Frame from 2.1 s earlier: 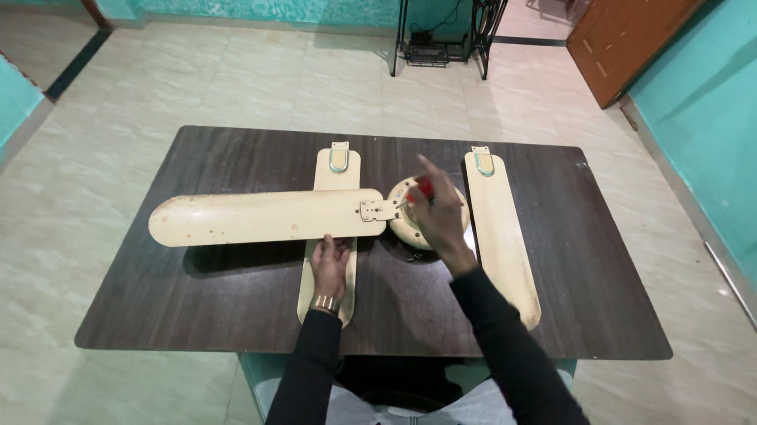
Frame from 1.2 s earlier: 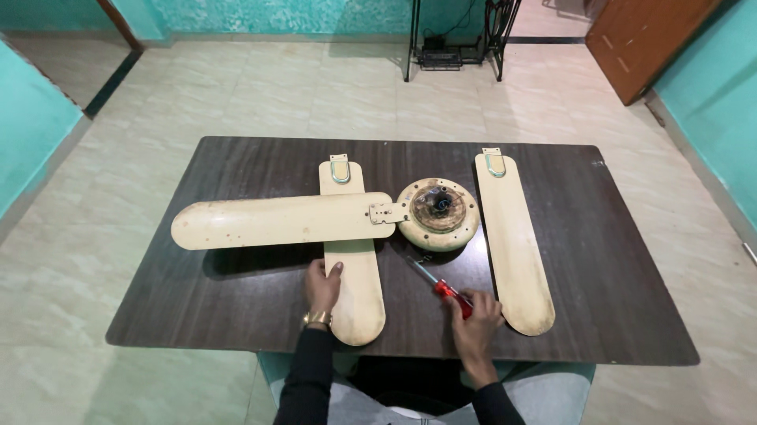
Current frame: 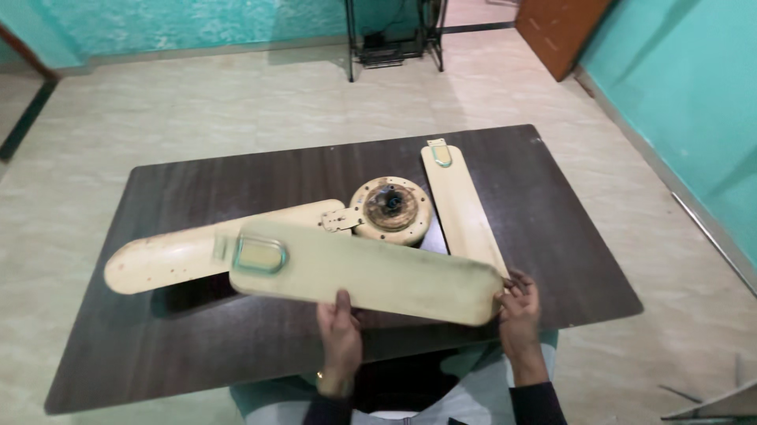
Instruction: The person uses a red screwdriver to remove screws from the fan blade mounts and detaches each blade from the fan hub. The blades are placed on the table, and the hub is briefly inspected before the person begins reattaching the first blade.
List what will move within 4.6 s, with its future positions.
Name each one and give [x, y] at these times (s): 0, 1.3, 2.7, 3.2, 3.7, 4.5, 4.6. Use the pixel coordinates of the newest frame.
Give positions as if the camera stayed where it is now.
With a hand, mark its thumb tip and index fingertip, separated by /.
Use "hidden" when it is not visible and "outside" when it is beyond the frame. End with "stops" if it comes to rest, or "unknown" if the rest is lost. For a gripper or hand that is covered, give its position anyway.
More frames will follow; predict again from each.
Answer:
red-handled screwdriver: [413, 290] [413, 290] [426, 271] [430, 249] [415, 217] [400, 255] [386, 275]
cream fan blade with metal trim: [364, 274] [514, 213] [510, 218] stops
rust-spotted cream fan blade: [213, 249] [213, 249] [221, 244] [228, 290] [248, 327] [253, 341] [253, 341]
round cream fan hub: [390, 211] [390, 211] [390, 211] [382, 206] [373, 202] [363, 209] [363, 209]
left hand: [341, 293]/[346, 280] [375, 292]/[372, 282] [294, 247]/[305, 244] [309, 266]/[316, 259] [325, 280]/[324, 271] [339, 279]/[351, 270] [348, 276]/[370, 273]
right hand: [498, 290]/[509, 267] [518, 276]/[549, 251] [443, 287]/[451, 274] [449, 266]/[450, 257] [430, 225]/[419, 219] [412, 267]/[410, 266] [399, 291]/[399, 285]

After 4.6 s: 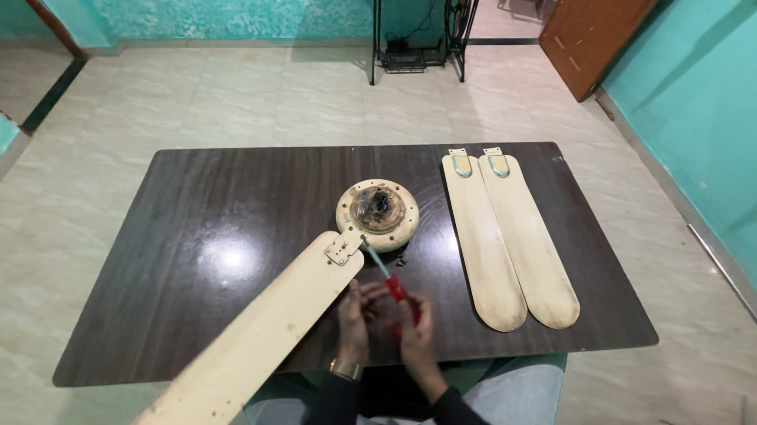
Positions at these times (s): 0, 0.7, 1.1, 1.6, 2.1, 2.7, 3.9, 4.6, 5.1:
red-handled screwdriver: [394, 287] [343, 302] [346, 299] [362, 301] [415, 219] [372, 204] [360, 206] stops
cream fan blade with metal trim: [528, 238] [525, 244] [501, 244] [486, 241] stops
cream fan blade with metal trim: [483, 240] [475, 242] [453, 243] [439, 244] stops
left hand: [354, 282]/[375, 281] [341, 293]/[355, 298] [345, 291]/[358, 298] [353, 294]/[371, 284] [358, 286]/[375, 289] [330, 290]/[350, 273] stops
right hand: [404, 303]/[404, 297] [467, 269]/[492, 245] [442, 268]/[468, 245] [382, 300]/[385, 285] [431, 231]/[452, 210] [373, 197]/[386, 175] [358, 207]/[348, 175] [350, 201]/[353, 171] [351, 197]/[356, 160]

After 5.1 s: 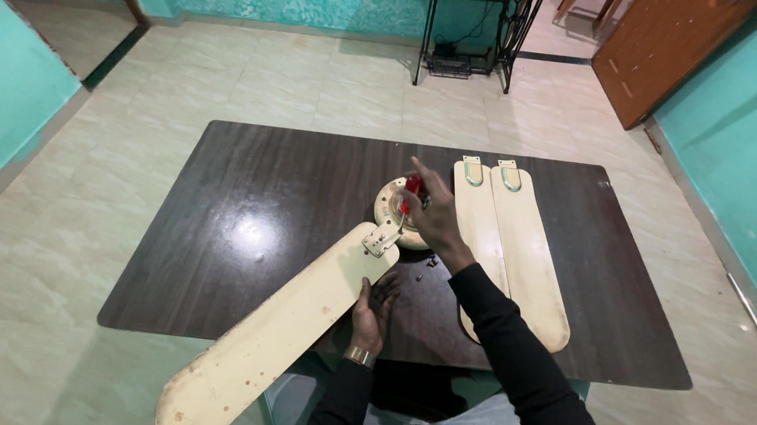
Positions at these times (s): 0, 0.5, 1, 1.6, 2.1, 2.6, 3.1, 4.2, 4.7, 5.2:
red-handled screwdriver: [407, 202] [410, 203] [409, 201] [409, 201] [406, 202] [408, 200] [412, 201] [429, 213] [409, 231] [420, 232]
small dark screw: [399, 233] [398, 231] [398, 231] [398, 231] [398, 231] [398, 232] [398, 233] [399, 231] [400, 231] [425, 261]
right hand: [401, 192]/[411, 156] [411, 192]/[410, 164] [416, 195]/[410, 164] [397, 199]/[408, 169] [396, 197]/[404, 162] [408, 192]/[409, 156] [411, 193]/[416, 155] [410, 208]/[415, 202] [401, 232]/[404, 226] [423, 267]/[430, 262]

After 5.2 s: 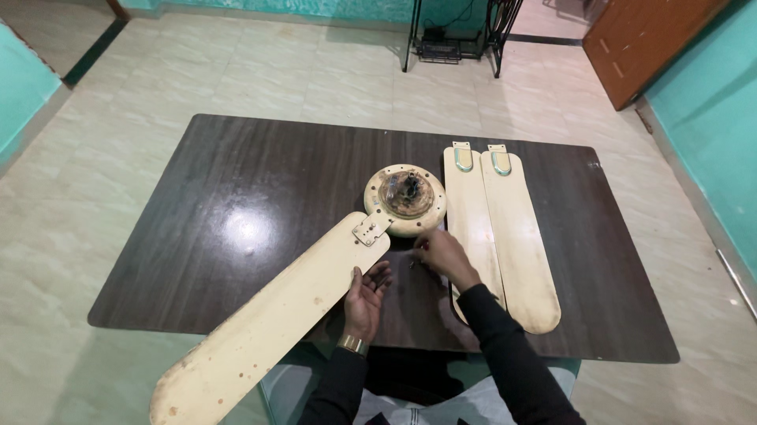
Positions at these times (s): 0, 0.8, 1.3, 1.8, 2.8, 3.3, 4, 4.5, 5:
red-handled screwdriver: [409, 219] [430, 220] [394, 181] [391, 180] [382, 179] stops
left hand: [352, 268]/[377, 261] [351, 268]/[376, 259] [352, 267]/[375, 259] [354, 266]/[378, 260] [401, 276]/[393, 277] [381, 263]/[380, 268] [335, 270]/[340, 260] [343, 269]/[347, 259] [346, 268]/[349, 258]
right hand: [414, 254]/[420, 249] [426, 211]/[434, 186] [399, 175]/[409, 156] [388, 170]/[399, 152] [370, 165]/[384, 157] [377, 166]/[379, 156] [380, 168]/[375, 147] [376, 165]/[373, 140] [378, 175]/[372, 140]

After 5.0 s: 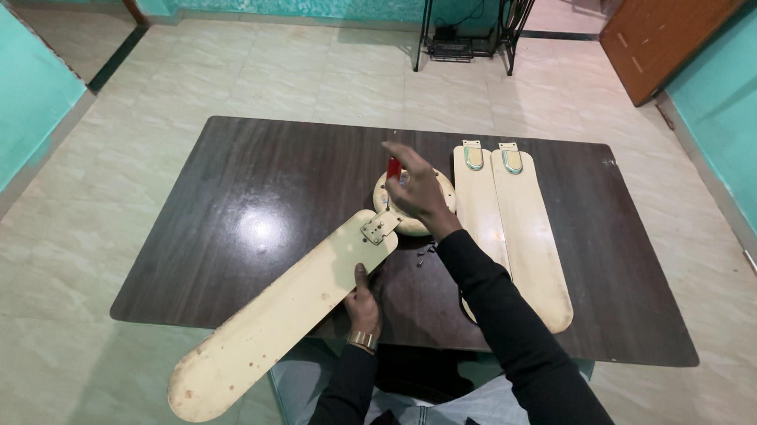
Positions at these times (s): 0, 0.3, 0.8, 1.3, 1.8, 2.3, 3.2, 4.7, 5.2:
red-handled screwdriver: [393, 176] [392, 176] [395, 175] [392, 182] [389, 180] [356, 168] [403, 169] [385, 178] [394, 172]
right hand: [390, 175]/[383, 140] [386, 171]/[389, 133] [388, 168]/[388, 130] [386, 182]/[383, 147] [383, 185]/[388, 159] [370, 187]/[369, 167] [393, 188]/[425, 136] [374, 161]/[382, 130] [383, 168]/[383, 138]

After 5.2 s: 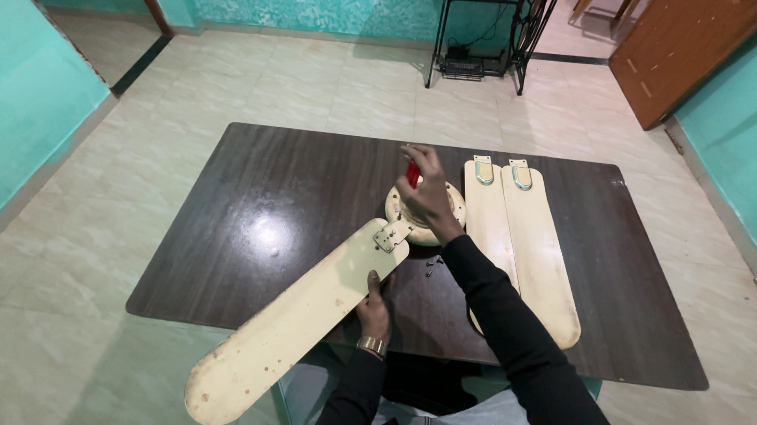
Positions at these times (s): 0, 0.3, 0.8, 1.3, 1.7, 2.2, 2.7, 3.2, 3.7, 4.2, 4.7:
red-handled screwdriver: [410, 179] [413, 178] [417, 185] [414, 182] [413, 183] [413, 187] [412, 185] [423, 188] [406, 212] [459, 274] [440, 328]
right hand: [400, 175]/[401, 146] [406, 178]/[408, 137] [407, 182]/[406, 150] [408, 180]/[412, 151] [403, 182]/[409, 141] [405, 191]/[417, 148] [396, 190]/[414, 162] [412, 188]/[415, 181] [409, 216]/[405, 209] [450, 268]/[443, 258] [412, 337]/[412, 308]

